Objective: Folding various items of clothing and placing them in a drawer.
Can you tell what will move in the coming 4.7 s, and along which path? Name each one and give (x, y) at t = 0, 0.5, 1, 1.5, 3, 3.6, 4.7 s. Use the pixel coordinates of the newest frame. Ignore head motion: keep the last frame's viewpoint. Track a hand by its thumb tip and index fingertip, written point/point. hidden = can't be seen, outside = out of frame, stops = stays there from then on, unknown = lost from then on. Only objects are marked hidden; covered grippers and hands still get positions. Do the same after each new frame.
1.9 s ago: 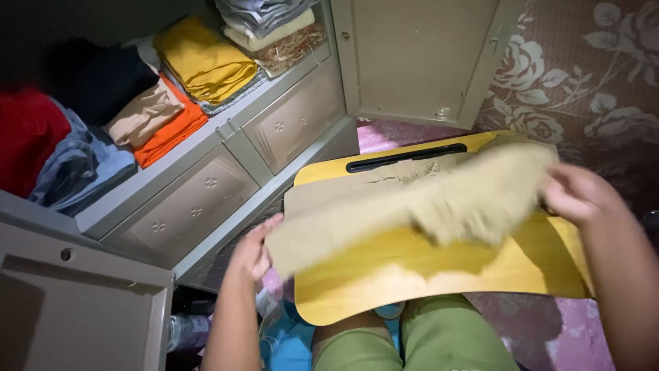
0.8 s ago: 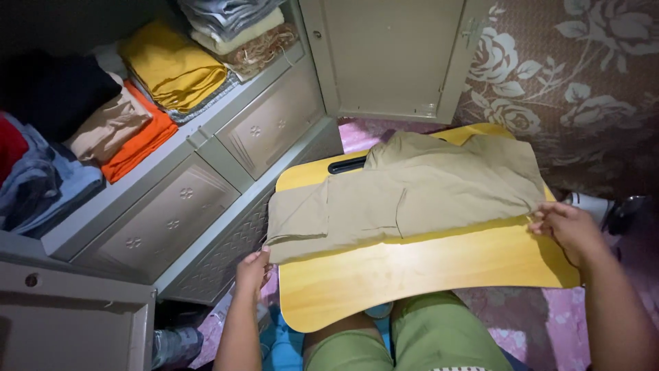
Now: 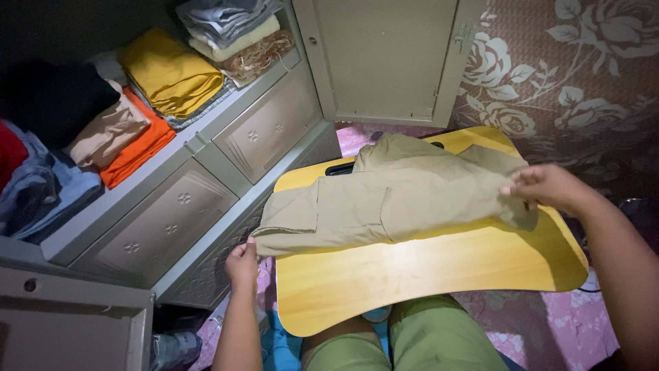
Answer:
khaki trousers: (396, 198) (403, 207) (407, 215) (421, 214) (414, 220) stops
left hand: (251, 239)/(256, 246) (261, 260)/(266, 268) (268, 266)/(268, 272) (292, 248)/(293, 238) (269, 248)/(266, 250) (387, 226)/(394, 206) (389, 237)/(388, 212)
right hand: (504, 192)/(508, 191) (534, 215)/(542, 223) (525, 218)/(533, 202) (464, 184)/(474, 167) (444, 193)/(458, 192) (453, 211)/(448, 205) (579, 170)/(578, 166)

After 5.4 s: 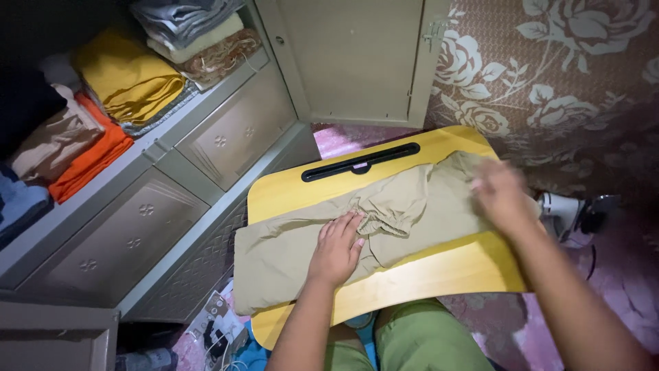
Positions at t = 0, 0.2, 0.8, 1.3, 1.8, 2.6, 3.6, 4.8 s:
khaki trousers: (383, 225) (386, 227) (384, 227) (383, 226) (388, 228) (389, 222) (387, 231) (396, 217)
left hand: (361, 240)/(360, 214) (362, 241)/(361, 213) (362, 241)/(361, 214) (361, 240)/(360, 213) (375, 239)/(371, 211) (379, 235)/(376, 219) (252, 263)/(252, 257) (324, 224)/(312, 229)
right hand: (476, 184)/(477, 168) (447, 213)/(455, 183) (526, 209)/(522, 204) (504, 231)/(503, 231) (516, 236)/(526, 228) (512, 229)/(521, 220) (386, 240)/(368, 221) (411, 206)/(403, 201)

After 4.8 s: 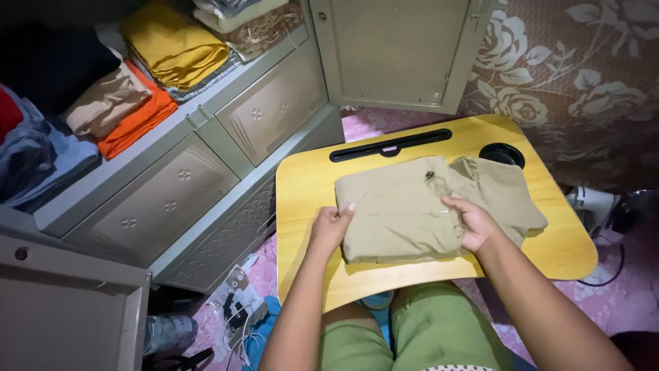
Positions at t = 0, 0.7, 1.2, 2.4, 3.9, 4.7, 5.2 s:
khaki trousers: (427, 209) (438, 215) (436, 222) (399, 223) (407, 209) (275, 120) (165, 24)
left hand: (354, 210)/(339, 214) (366, 239)/(379, 218) (369, 232)/(355, 206) (352, 221)/(339, 219) (402, 217)/(396, 209) (241, 107)/(253, 104) (159, 33)/(158, 37)
right hand: (444, 199)/(435, 194) (498, 198)/(486, 192) (506, 227)/(489, 213) (457, 210)/(467, 188) (431, 207)/(439, 198) (295, 92)/(279, 114) (179, 26)/outside

